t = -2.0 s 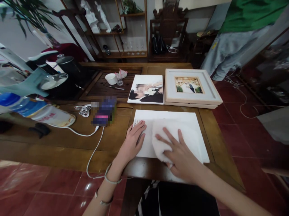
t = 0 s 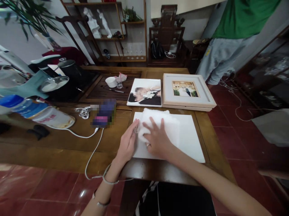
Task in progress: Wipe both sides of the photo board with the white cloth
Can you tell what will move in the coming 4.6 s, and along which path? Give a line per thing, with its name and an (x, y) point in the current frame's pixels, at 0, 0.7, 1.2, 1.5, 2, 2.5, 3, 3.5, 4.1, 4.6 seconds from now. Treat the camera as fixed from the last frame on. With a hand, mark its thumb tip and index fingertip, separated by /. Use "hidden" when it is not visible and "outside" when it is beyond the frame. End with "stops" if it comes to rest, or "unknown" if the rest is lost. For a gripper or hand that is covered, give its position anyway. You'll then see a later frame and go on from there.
white cloth: (159, 126) (156, 122) (181, 124) (193, 149) (185, 122) (194, 153) (190, 132) (191, 135) (203, 166) (186, 123)
left hand: (135, 132)/(140, 122) (139, 136)/(145, 127) stops
right hand: (146, 144)/(143, 138) (144, 125)/(142, 125) (174, 124)/(170, 124) (192, 166)/(193, 173) (181, 132)/(181, 135) (195, 176)/(198, 180) (186, 144)/(188, 150) (188, 146)/(186, 148) (202, 189)/(192, 181) (180, 132)/(178, 136)

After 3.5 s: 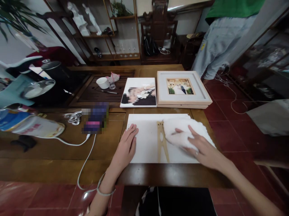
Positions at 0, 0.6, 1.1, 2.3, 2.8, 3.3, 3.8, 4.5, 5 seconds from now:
white cloth: (187, 136) (200, 167) (182, 123) (175, 150) (168, 136) (164, 124) (166, 162) (163, 148) (158, 125)
right hand: (184, 147)/(183, 149) (200, 192)/(190, 184) (176, 133)/(175, 137) (170, 174)/(165, 175) (157, 158)/(153, 155) (156, 138)/(151, 137) (154, 196)/(154, 193) (148, 178)/(145, 172) (146, 142)/(144, 138)

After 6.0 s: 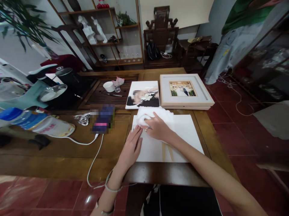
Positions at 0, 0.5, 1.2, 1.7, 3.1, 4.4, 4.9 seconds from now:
white cloth: (156, 120) (189, 137) (186, 124) (199, 163) (166, 134) (165, 135) (158, 158)
left hand: (141, 139)/(144, 128) (142, 139)/(144, 128) (141, 140)/(145, 129) (142, 140)/(145, 129) (141, 139)/(145, 129) (142, 139)/(145, 129) (127, 139)/(131, 124)
right hand: (144, 125)/(144, 128) (185, 152)/(188, 158) (180, 128)/(189, 135) (201, 186)/(202, 188) (158, 150)/(158, 154) (157, 149)/(156, 150) (148, 189)/(145, 181)

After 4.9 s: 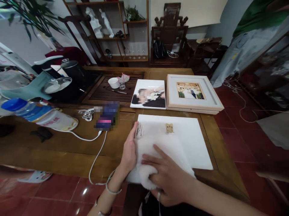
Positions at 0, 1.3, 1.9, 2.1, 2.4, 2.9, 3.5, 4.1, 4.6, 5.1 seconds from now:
white cloth: (163, 161) (199, 156) (193, 130) (202, 163) (201, 161) (194, 134) (187, 133) (173, 138) (170, 158) (168, 124)
left hand: (132, 139)/(136, 124) (145, 140)/(147, 127) stops
right hand: (151, 193)/(148, 184) (196, 169)/(202, 177) (187, 132)/(196, 141) (200, 179)/(200, 180) (201, 176)/(200, 175) (189, 142)/(198, 151) (178, 131)/(187, 142) (170, 151)/(175, 158) (164, 180)/(166, 184) (159, 133)/(158, 135)

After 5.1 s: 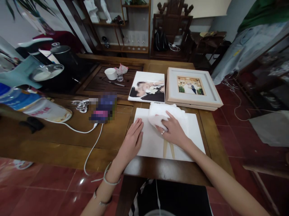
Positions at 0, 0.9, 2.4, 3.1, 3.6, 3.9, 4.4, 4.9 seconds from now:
white cloth: (167, 119) (165, 125) (198, 133) (190, 119) (199, 157) (189, 123) (198, 157) (178, 124)
left hand: (143, 133)/(146, 122) (137, 132)/(140, 119) (142, 134)/(146, 123) (142, 134)/(147, 123) unknown
right hand: (158, 127)/(156, 129) (152, 139)/(150, 139) (197, 138)/(203, 147) (185, 117)/(195, 125) (196, 166)/(196, 167) (184, 122)/(193, 130) (193, 168)/(194, 166) (164, 137)/(159, 132)

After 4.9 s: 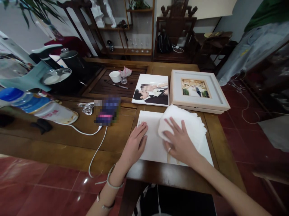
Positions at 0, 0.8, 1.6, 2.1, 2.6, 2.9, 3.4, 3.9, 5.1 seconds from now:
white cloth: (182, 128) (173, 128) (171, 125) (173, 126) (171, 147) (173, 123) (171, 149) (172, 125) (168, 129)
right hand: (168, 141)/(163, 136) (166, 145)/(159, 141) (164, 141)/(157, 139) (168, 139)/(162, 138) (161, 170)/(156, 167) (167, 134)/(161, 132) (163, 174)/(158, 172) (162, 139)/(157, 136) (163, 145)/(157, 144)

